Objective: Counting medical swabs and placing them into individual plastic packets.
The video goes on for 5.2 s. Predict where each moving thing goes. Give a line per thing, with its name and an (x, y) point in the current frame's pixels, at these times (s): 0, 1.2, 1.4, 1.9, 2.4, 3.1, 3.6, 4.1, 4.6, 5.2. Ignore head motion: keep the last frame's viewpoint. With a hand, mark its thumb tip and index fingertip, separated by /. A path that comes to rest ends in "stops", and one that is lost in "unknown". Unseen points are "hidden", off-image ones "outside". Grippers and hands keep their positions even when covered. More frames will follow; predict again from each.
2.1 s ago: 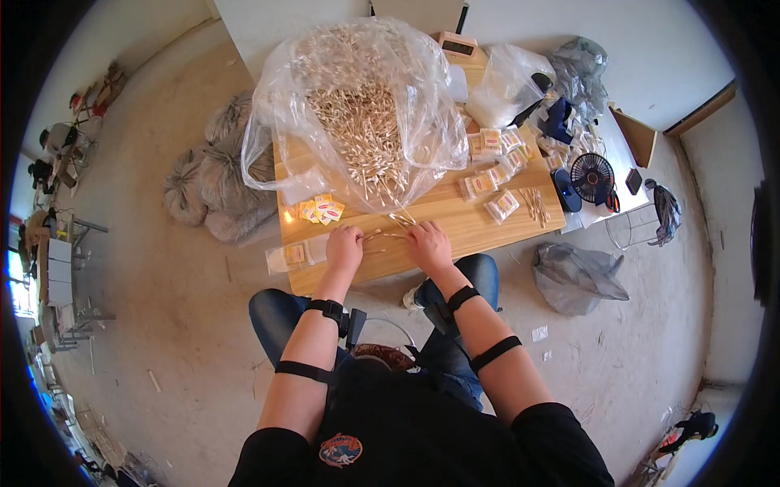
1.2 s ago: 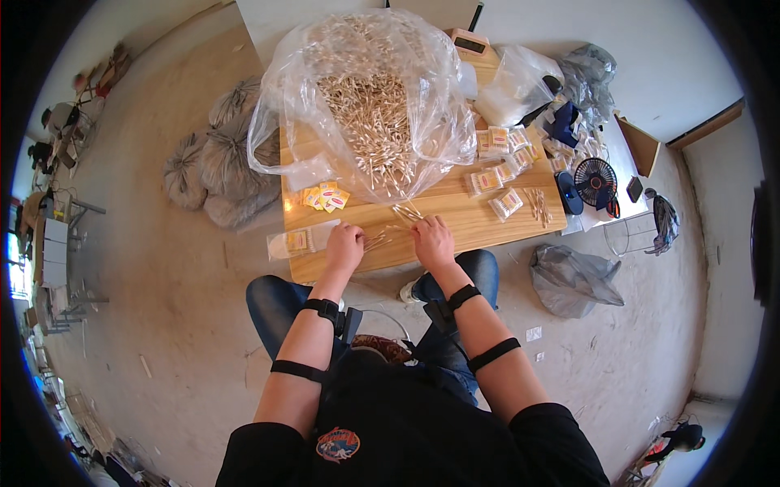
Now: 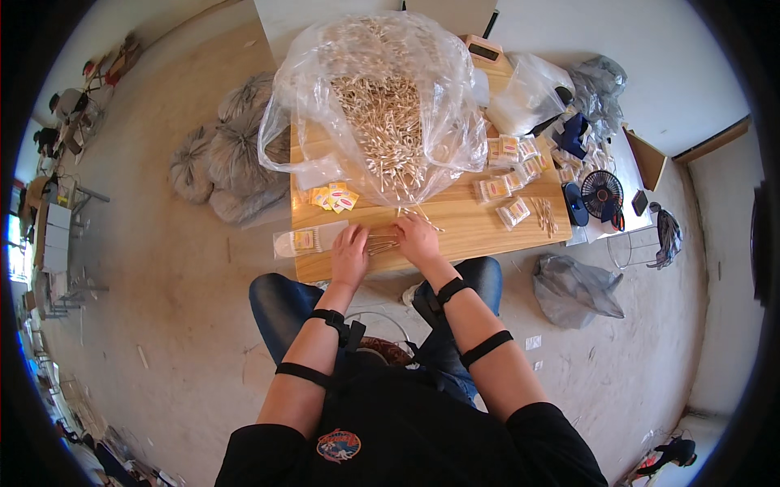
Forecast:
left hand: (365, 242)/(365, 227) (379, 255)/(373, 232) (375, 254)/(368, 231) (374, 250)/(365, 223) (379, 254)/(372, 231) (379, 253)/(371, 227) (379, 253)/(371, 225) (379, 255)/(371, 230) (380, 252)/(372, 225) (380, 248)/(369, 223)
right hand: (393, 232)/(393, 229) (425, 225)/(432, 220) (426, 227)/(433, 224) (409, 229)/(412, 227) (427, 231)/(434, 228) (423, 228)/(426, 223) (393, 233)/(393, 229) (401, 228)/(400, 225) (384, 261)/(396, 229) (381, 246)/(380, 220)

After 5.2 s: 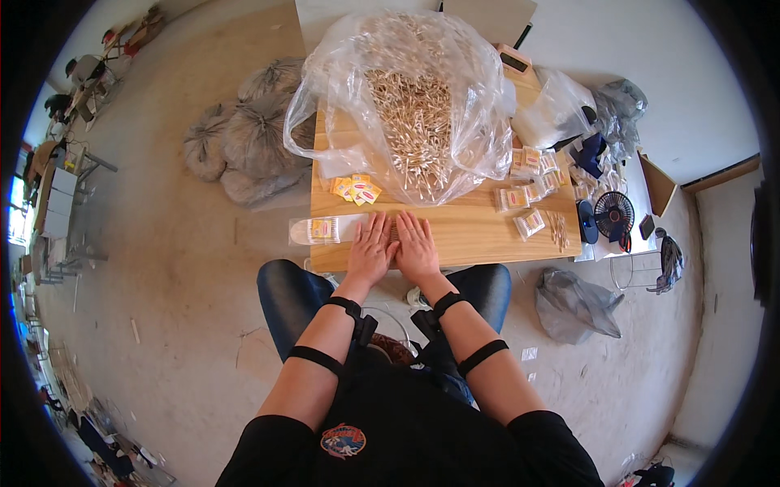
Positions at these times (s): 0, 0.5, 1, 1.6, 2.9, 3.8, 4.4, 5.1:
bunch of wooden cotton swabs: (394, 230) (397, 231) (397, 231) (397, 231) (400, 234) (398, 231) (398, 229) (376, 232)
right hand: (400, 242)/(402, 216) (419, 242)/(412, 238) (417, 242)/(411, 236) (413, 240)/(410, 235) (412, 233)/(410, 224) (411, 220)/(404, 215) (400, 244)/(404, 217) (385, 242)/(390, 216)

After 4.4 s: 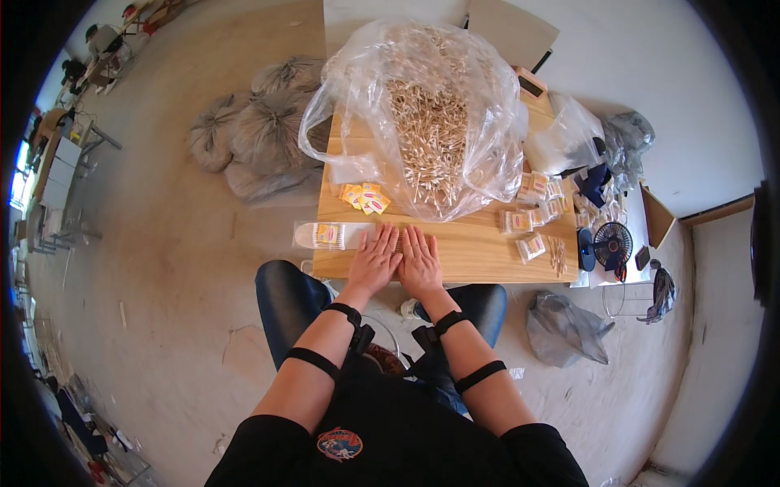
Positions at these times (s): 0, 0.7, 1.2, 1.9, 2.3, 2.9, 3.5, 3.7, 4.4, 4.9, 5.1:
bunch of wooden cotton swabs: (400, 241) (378, 243) (359, 237) (347, 237) (337, 238) hidden hidden hidden hidden hidden hidden
bunch of wooden cotton swabs: hidden hidden hidden hidden hidden hidden hidden hidden (436, 190) (411, 239) (416, 240)
left hand: (399, 256)/(395, 229) (314, 223)/(303, 208) (321, 220)/(315, 209) (319, 219)/(313, 209) (313, 216)/(308, 226) (305, 216)/(304, 228) (307, 220)/(299, 221) (360, 234)/(350, 214) (402, 253)/(398, 232) (403, 249)/(397, 223) (404, 251)/(401, 226)
right hand: (401, 257)/(407, 230) (386, 254)/(393, 227) (366, 250)/(374, 224) (353, 251)/(363, 221) (339, 254)/(356, 221) unknown

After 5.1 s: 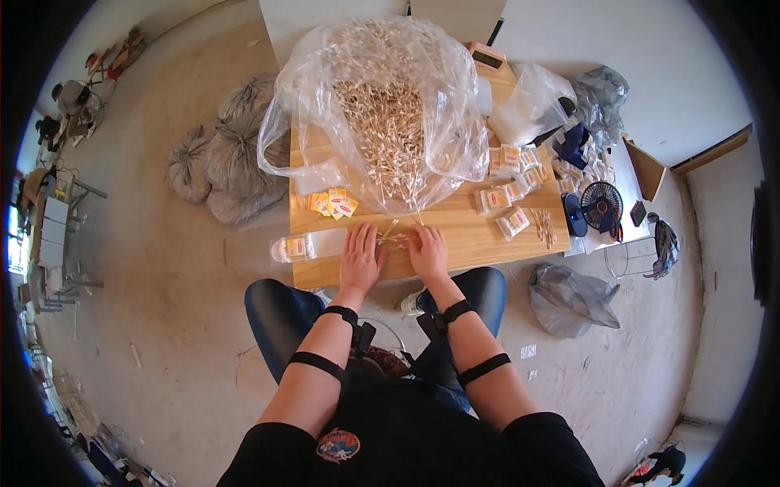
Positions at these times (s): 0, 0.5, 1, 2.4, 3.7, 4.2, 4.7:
left hand: (382, 249)/(373, 226) (371, 243)/(367, 240) (367, 235)/(362, 233) (365, 240)/(363, 239) (369, 244)/(366, 241) stops
right hand: (409, 242)/(414, 225) (414, 236)/(416, 234) (421, 251)/(424, 249) (397, 250)/(400, 243) (393, 240)/(396, 237) stops

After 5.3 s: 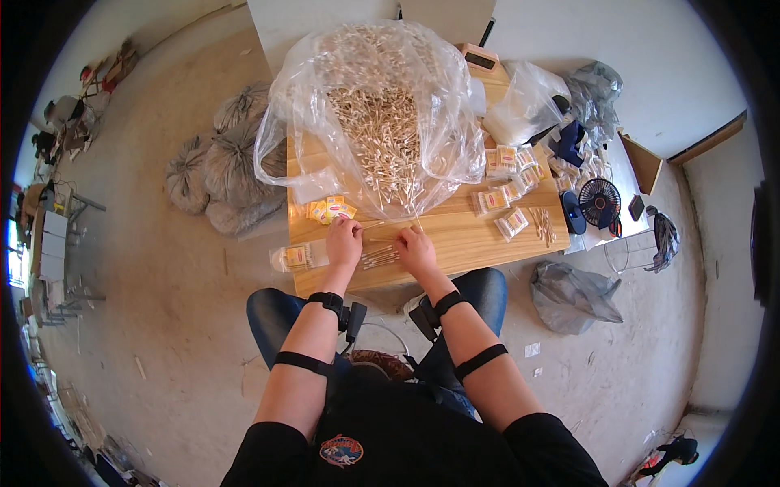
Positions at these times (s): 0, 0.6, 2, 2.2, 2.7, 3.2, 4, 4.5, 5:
left hand: (359, 230)/(358, 228) (372, 253)/(363, 236) (383, 263)/(372, 245) (380, 261)/(367, 243) (377, 256)/(363, 231) (375, 256)/(368, 239) (376, 258)/(367, 246) (376, 254)/(366, 236) (380, 266)/(379, 242)
right hand: (397, 240)/(399, 237) (407, 239)/(410, 236) (410, 204)/(425, 195) (419, 214)/(428, 209) (393, 234)/(392, 228) (387, 253)/(390, 249) (409, 208)/(418, 207) (402, 235)/(402, 233) (412, 258)/(411, 246)

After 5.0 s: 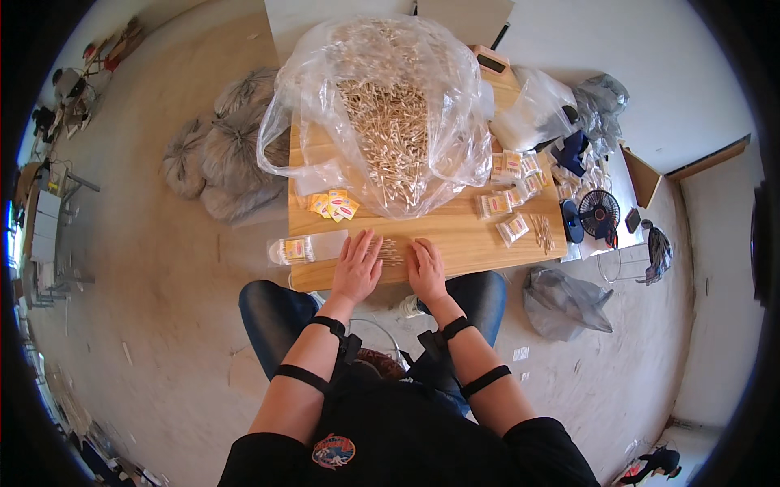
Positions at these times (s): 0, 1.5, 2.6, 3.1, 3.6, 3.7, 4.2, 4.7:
right hand: (412, 256)/(412, 244) (385, 261)/(392, 230) (396, 251)/(394, 233) (401, 255)/(396, 254) (399, 256)/(393, 252) (399, 256)/(394, 252) (402, 257)/(394, 249) (401, 255)/(394, 244)

